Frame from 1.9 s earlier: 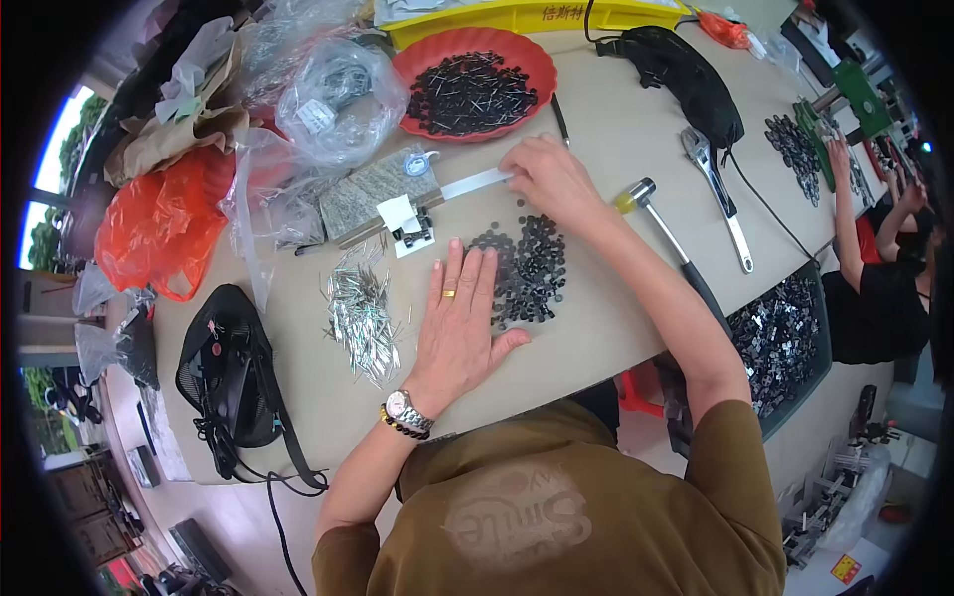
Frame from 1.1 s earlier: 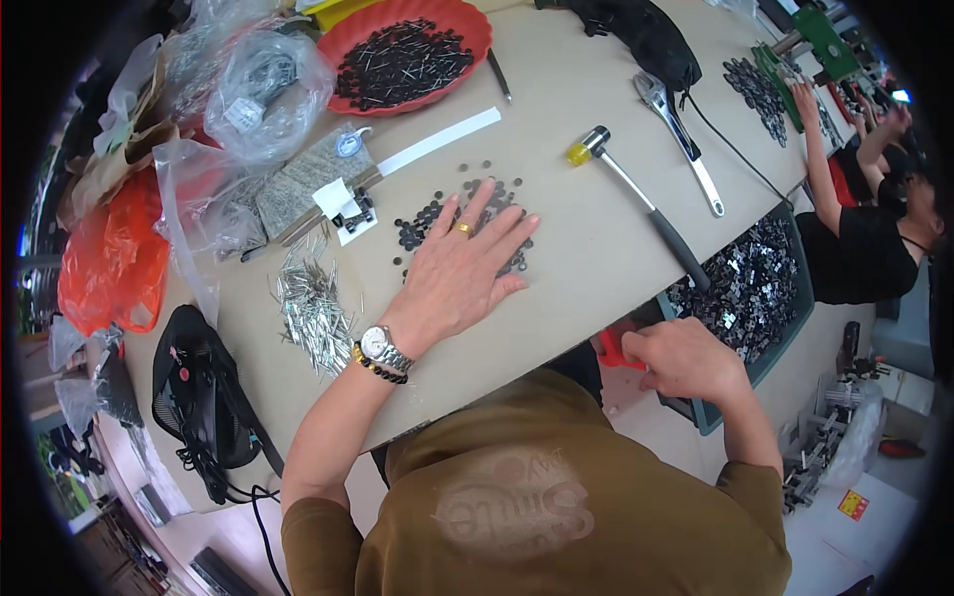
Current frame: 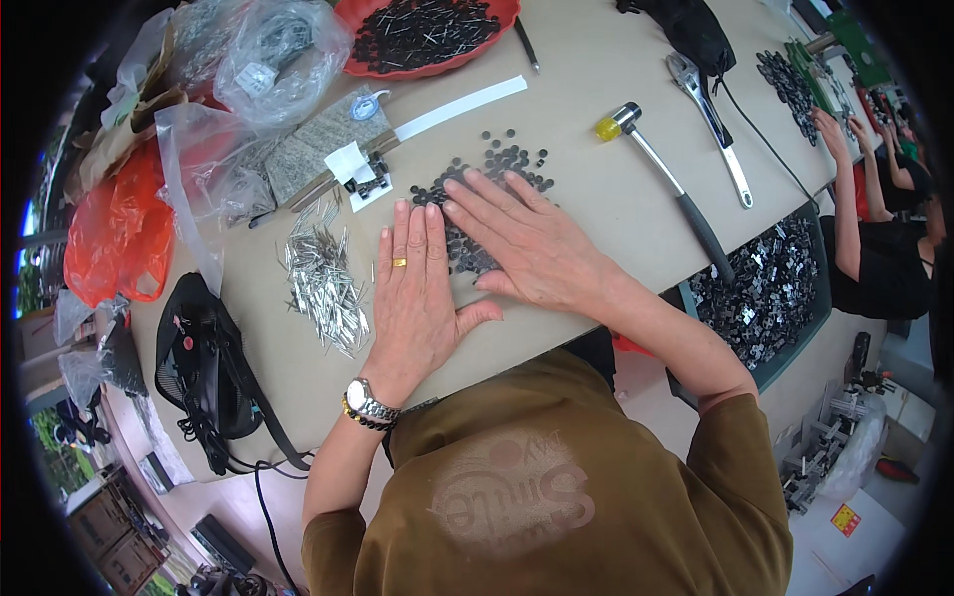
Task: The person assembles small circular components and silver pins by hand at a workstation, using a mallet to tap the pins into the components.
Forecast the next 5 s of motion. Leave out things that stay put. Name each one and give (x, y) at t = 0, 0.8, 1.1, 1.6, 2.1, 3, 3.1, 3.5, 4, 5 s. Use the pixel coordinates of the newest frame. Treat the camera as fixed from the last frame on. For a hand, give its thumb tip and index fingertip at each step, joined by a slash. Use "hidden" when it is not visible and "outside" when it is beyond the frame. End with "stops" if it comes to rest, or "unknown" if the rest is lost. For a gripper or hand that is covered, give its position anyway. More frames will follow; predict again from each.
pile of small black discs: (481, 209) (484, 206) (478, 215) (484, 210) (490, 210) (479, 211) (477, 213) (485, 210) (505, 207) (482, 213)
left hand: (504, 314)/(430, 210) (496, 334)/(405, 222) (500, 319)/(409, 213) (528, 301)/(480, 193) (531, 292)/(485, 183) (499, 332)/(425, 232) (494, 314)/(420, 218) (505, 281)/(456, 175) (520, 285)/(493, 173) (515, 364)/(447, 252)
right hand: (477, 284)/(453, 204) (453, 317)/(414, 245) (473, 269)/(447, 195) (516, 237)/(501, 162) (517, 280)/(504, 190) (496, 305)/(467, 226) (493, 303)/(465, 222) (517, 278)/(508, 190) (541, 255)/(539, 174) (497, 311)/(483, 211)

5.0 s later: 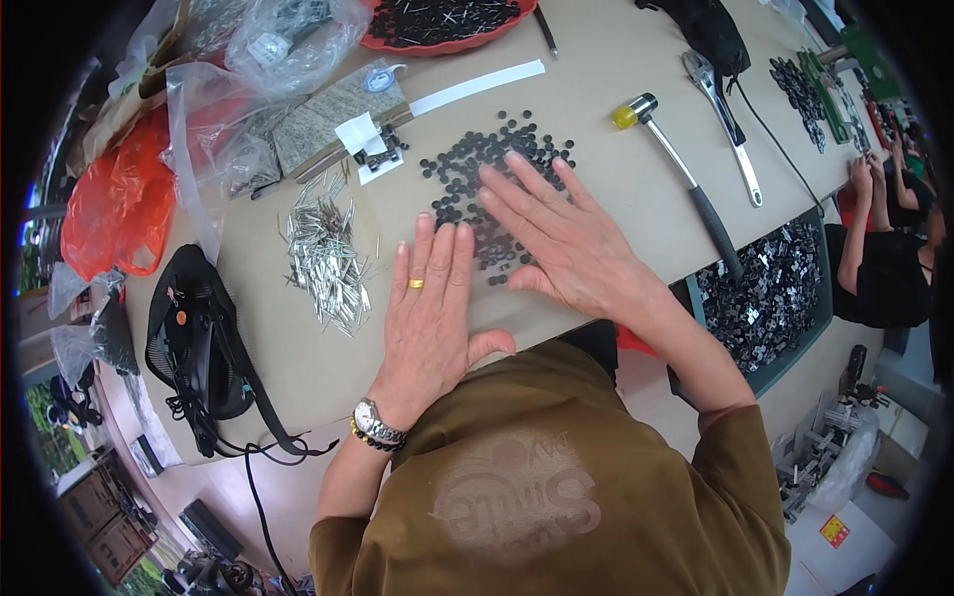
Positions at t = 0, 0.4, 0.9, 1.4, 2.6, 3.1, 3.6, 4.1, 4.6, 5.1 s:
left hand: (521, 349)/(456, 230) (483, 364)/(420, 276) (450, 363)/(395, 297) (440, 362)/(392, 300) (492, 348)/(447, 278) (467, 340)/(440, 282) (448, 298)/(456, 272) (450, 286)/(456, 277) (461, 285)/(461, 276) (459, 288)/(452, 291)
right hand: (505, 292)/(495, 189) (510, 303)/(497, 200) (488, 304)/(472, 202) (505, 350)/(485, 251) (488, 367)/(478, 262) (495, 381)/(485, 281) (515, 362)/(511, 269) (583, 269)/(568, 246) (593, 263)/(585, 240) (558, 267)/(566, 180)

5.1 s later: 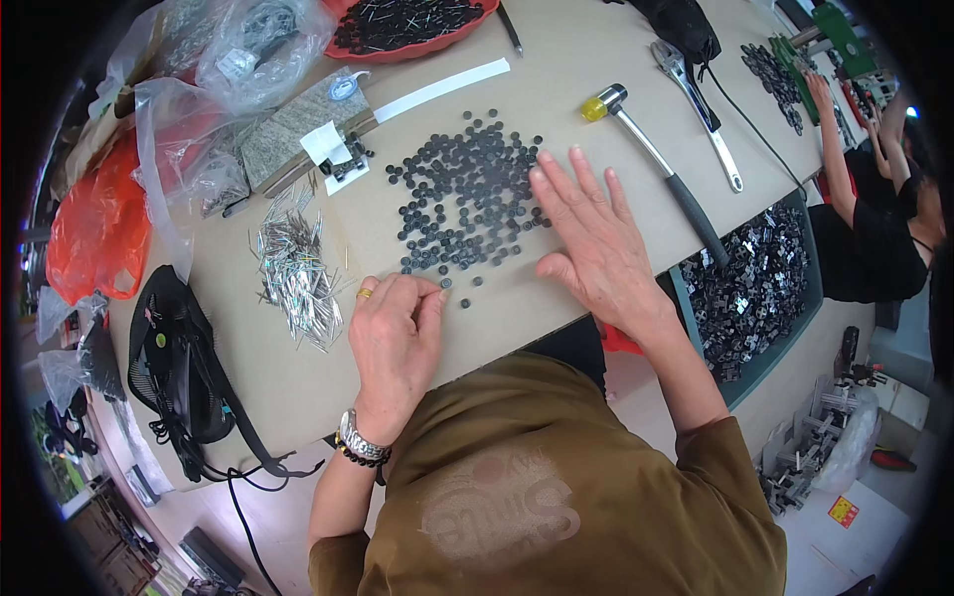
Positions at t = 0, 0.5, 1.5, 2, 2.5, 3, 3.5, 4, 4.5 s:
left hand: (434, 295)/(427, 299) (434, 304)/(408, 244) (500, 313)/(432, 223) (371, 369)/(303, 313) (371, 327)/(299, 279) (366, 350)/(320, 314) (386, 338)/(377, 318) (402, 326)/(401, 326) (431, 292)/(427, 287)
right hand: (534, 267)/(538, 177) (520, 313)/(512, 205) (468, 209)/(444, 147) (459, 189)/(436, 138) (447, 225)/(415, 181) (366, 249)/(363, 239) (396, 334)/(405, 324) (518, 269)/(519, 263) (550, 227)/(554, 216)

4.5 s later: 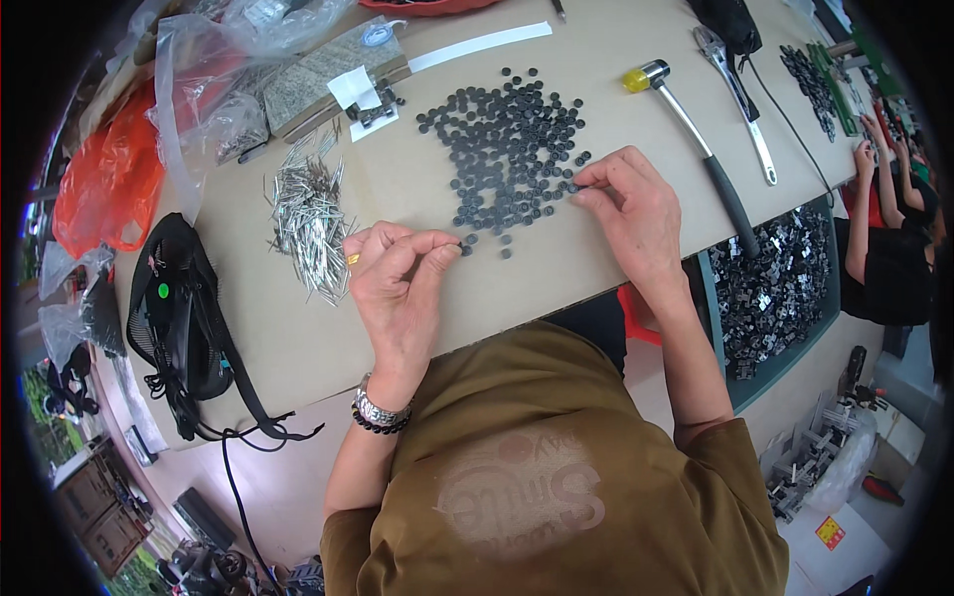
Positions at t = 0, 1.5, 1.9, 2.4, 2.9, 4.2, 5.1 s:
mallet with yellow tip: (707, 152) (707, 152) (707, 152) (705, 152) (590, 247) (651, 208) (649, 208)
small black disc with silver pin: (572, 188) (466, 241) (462, 245) (475, 236) hidden hidden hidden
left hand: (453, 250)/(449, 243) (458, 253)/(466, 246) (461, 256)/(466, 246) (462, 246)/(460, 241) (466, 250)/(454, 258) (383, 125)/(367, 128) (376, 125)/(365, 126)
right hand: (582, 194)/(587, 183) (469, 253)/(477, 233) (478, 256)/(478, 236) (691, 140)/(698, 131) (602, 257)/(541, 218) (643, 194)/(639, 155) (641, 198)/(637, 158)

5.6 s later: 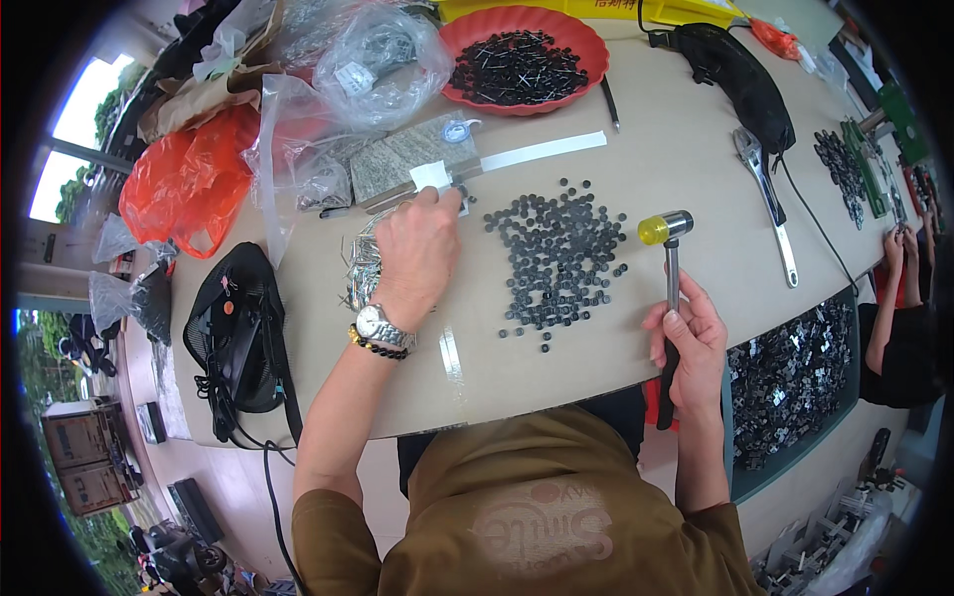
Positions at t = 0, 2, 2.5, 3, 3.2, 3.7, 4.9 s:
mallet with yellow tip: (674, 313) (674, 314) (673, 313) (673, 314) (673, 317) (586, 361) (672, 313)
small black disc with silver pin: hidden hidden hidden hidden (465, 250) (487, 331) hidden
left hand: (446, 218)/(447, 212) (448, 214)/(440, 216) (438, 232)/(441, 226) (439, 218)/(438, 214) (463, 263)/(457, 265) (480, 336)/(477, 330) (510, 107)/(489, 106)
right hand: (665, 308)/(669, 269) (665, 311)/(667, 270) (664, 311)/(667, 270) (663, 311)/(666, 272) (664, 311)/(666, 270) (598, 349)/(567, 312) (672, 287)/(669, 254)

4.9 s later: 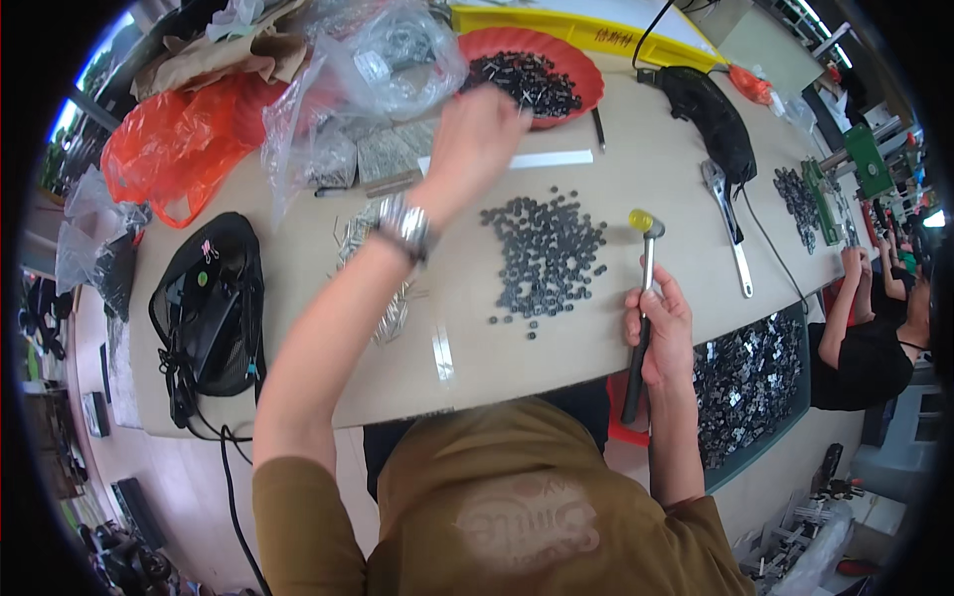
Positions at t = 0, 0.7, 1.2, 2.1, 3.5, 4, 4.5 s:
left hand: (525, 115)/(503, 112) (425, 293)/(419, 290) (388, 265)/(386, 268) (422, 274)/(411, 275) (210, 43)/(205, 56) (241, 69)/(231, 78) (328, 151)/(334, 164)

